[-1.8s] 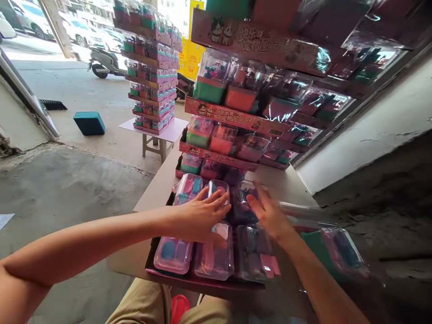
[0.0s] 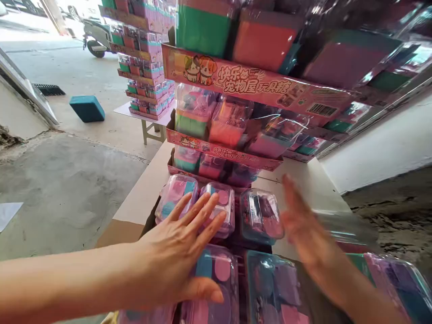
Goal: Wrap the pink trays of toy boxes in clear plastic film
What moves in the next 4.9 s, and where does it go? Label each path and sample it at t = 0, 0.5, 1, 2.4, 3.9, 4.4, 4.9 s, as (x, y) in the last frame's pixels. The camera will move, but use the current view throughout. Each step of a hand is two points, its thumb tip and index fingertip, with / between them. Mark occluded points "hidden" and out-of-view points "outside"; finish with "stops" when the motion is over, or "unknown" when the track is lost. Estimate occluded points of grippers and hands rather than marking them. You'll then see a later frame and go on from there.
clear toy box with green base: (390, 286) (390, 286) (390, 286) outside outside (373, 284) (387, 295)
clear plastic film sheet: hidden hidden hidden (346, 288) hidden (365, 266) (368, 268)
left hand: (229, 300)/(231, 214) (216, 258)/(222, 201) (200, 269)/(211, 226) (336, 282)/(329, 275) unknown
right hand: (275, 214)/(278, 180) (247, 226)/(253, 190) (290, 212)/(282, 193) outside outside (393, 271)/(404, 258) (397, 275)/(408, 258)

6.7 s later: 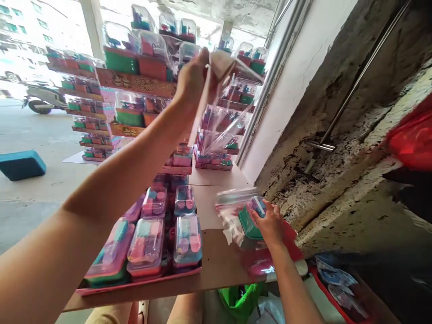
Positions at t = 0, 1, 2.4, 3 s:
clear toy box with green base: (254, 219) (219, 230) stops
clear plastic film sheet: hidden outside (85, 254) (132, 237)
right hand: (254, 207)/(262, 201) outside/(71, 254) (161, 175)/(170, 177) (163, 176)/(168, 178)

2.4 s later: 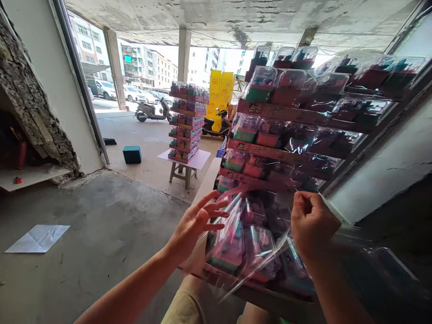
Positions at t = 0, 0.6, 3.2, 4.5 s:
clear plastic film sheet: (246, 243) (256, 241) (293, 274) (314, 317)
left hand: (210, 205)/(222, 195) (230, 216)/(220, 191) (268, 220)/(273, 211) (288, 256)/(294, 271)
right hand: (297, 193)/(294, 195) (298, 195)/(293, 196) (378, 266)/(382, 275) (379, 286)/(365, 290)

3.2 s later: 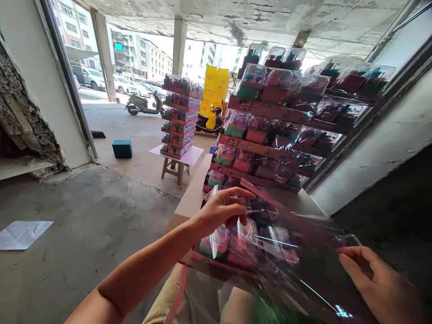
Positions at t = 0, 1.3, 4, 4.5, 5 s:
clear plastic film sheet: (270, 257) (285, 290) (233, 202) (233, 212) (247, 216)
left hand: (250, 208)/(256, 200) (266, 240)/(271, 253) (184, 171)/(183, 177) (186, 175)/(184, 184) (204, 181)/(201, 182)
right hand: (341, 247)/(344, 254) (339, 262)/(328, 267) unknown

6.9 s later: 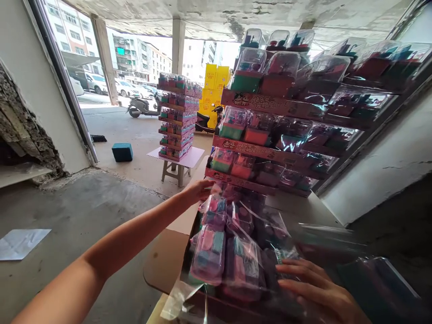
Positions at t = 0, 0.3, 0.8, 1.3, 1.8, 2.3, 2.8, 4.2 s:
clear plastic film sheet: (233, 257) (233, 258) (238, 270) (262, 302) (262, 291) (248, 252) (243, 248) (236, 245)
left hand: (217, 181)/(215, 184) (217, 186)/(214, 194) (226, 218)/(231, 206) (188, 252)/(189, 256) (209, 318)/outside (194, 291)/(188, 306) (187, 283)/(184, 298) (192, 284)/(187, 302)
right hand: (301, 294)/(279, 281) (288, 292)/(273, 282) outside/(295, 301) unknown

